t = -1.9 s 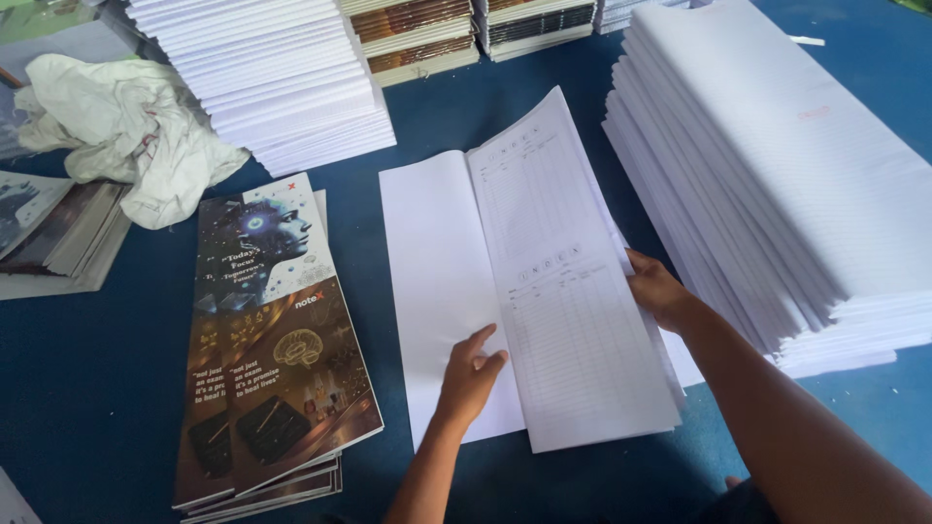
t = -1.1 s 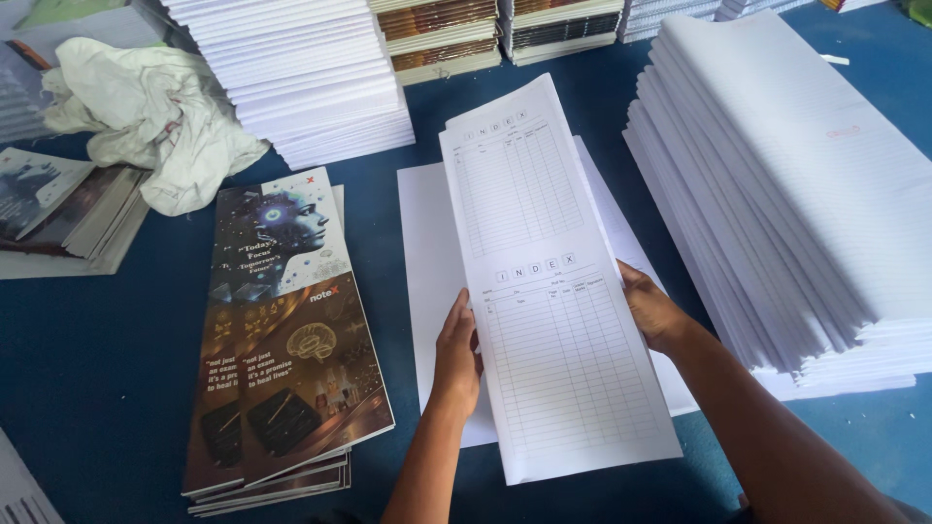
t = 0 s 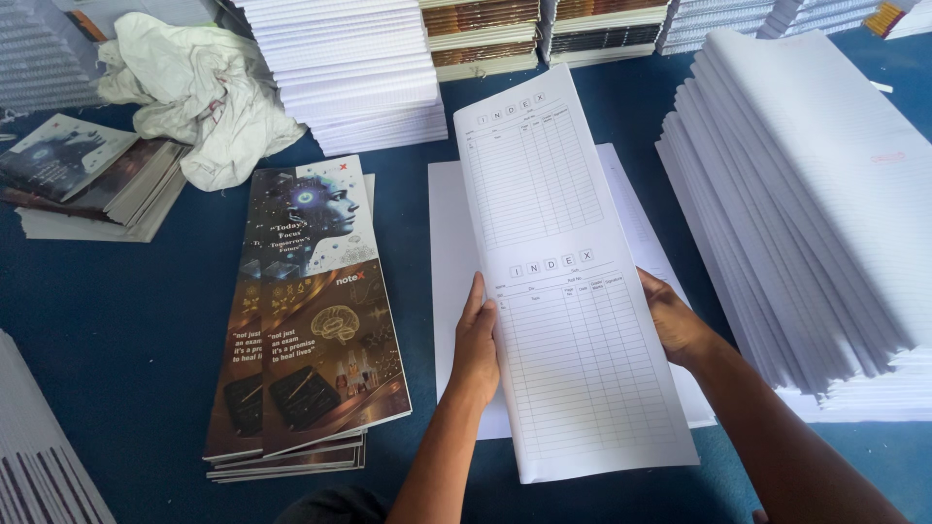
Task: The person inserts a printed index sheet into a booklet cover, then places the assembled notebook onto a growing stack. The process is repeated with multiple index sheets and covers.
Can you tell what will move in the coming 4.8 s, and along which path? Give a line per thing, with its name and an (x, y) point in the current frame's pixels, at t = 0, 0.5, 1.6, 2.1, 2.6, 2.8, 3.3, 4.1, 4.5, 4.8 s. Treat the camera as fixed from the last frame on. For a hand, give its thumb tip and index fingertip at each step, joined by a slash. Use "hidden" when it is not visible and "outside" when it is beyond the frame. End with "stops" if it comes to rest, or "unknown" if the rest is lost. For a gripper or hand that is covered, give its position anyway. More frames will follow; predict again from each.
left hand: (491, 303)/(485, 279) (490, 302)/(484, 278) (492, 299)/(482, 277) (496, 299)/(485, 277) (493, 299)/(485, 278) (492, 299)/(484, 277) (496, 297)/(494, 280) (509, 293)/(515, 290) (520, 288)/(530, 285) (516, 282)/(522, 279)
right hand: (611, 289)/(598, 271) (607, 293)/(596, 270) (602, 300)/(592, 272) (602, 297)/(596, 274) (601, 301)/(595, 270) (604, 301)/(597, 270) (602, 303)/(593, 271) (629, 315)/(582, 288) (601, 300)/(579, 299) (665, 243)/(611, 261)

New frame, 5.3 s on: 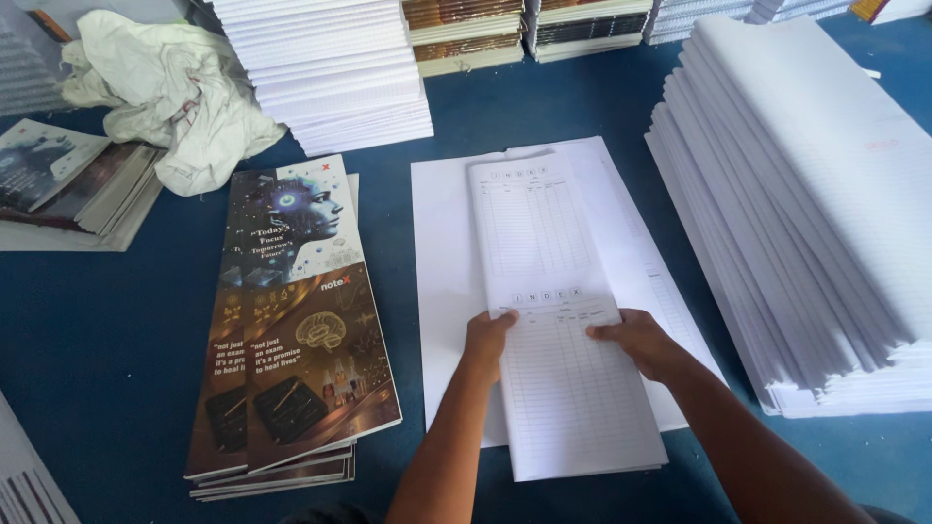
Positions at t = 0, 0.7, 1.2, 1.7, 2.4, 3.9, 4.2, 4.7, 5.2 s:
folded index sheet with ruled pages: (553, 303) (565, 280) (568, 281) (567, 282) (568, 281) (568, 281) (581, 271) (595, 263) (590, 271)
printed noteX booklet cover: (313, 288) (313, 288) (313, 288) (313, 288) (313, 288) (455, 287) (454, 287) (459, 283) (498, 288)
left hand: (514, 311)/(518, 310) (542, 354)/(541, 340) (542, 354)/(542, 338) (537, 358)/(532, 359) (413, 321)/(366, 304) (510, 334)/(497, 311) (514, 336)/(500, 318) (521, 331)/(508, 313) (563, 334)/(539, 306)
right hand: (586, 326)/(594, 325) (600, 309)/(612, 317) (600, 323)/(603, 315) (598, 325)/(602, 305) (598, 327)/(602, 310) (595, 323)/(600, 302) (618, 309)/(621, 291) (634, 300)/(637, 281) (603, 311)/(602, 295)

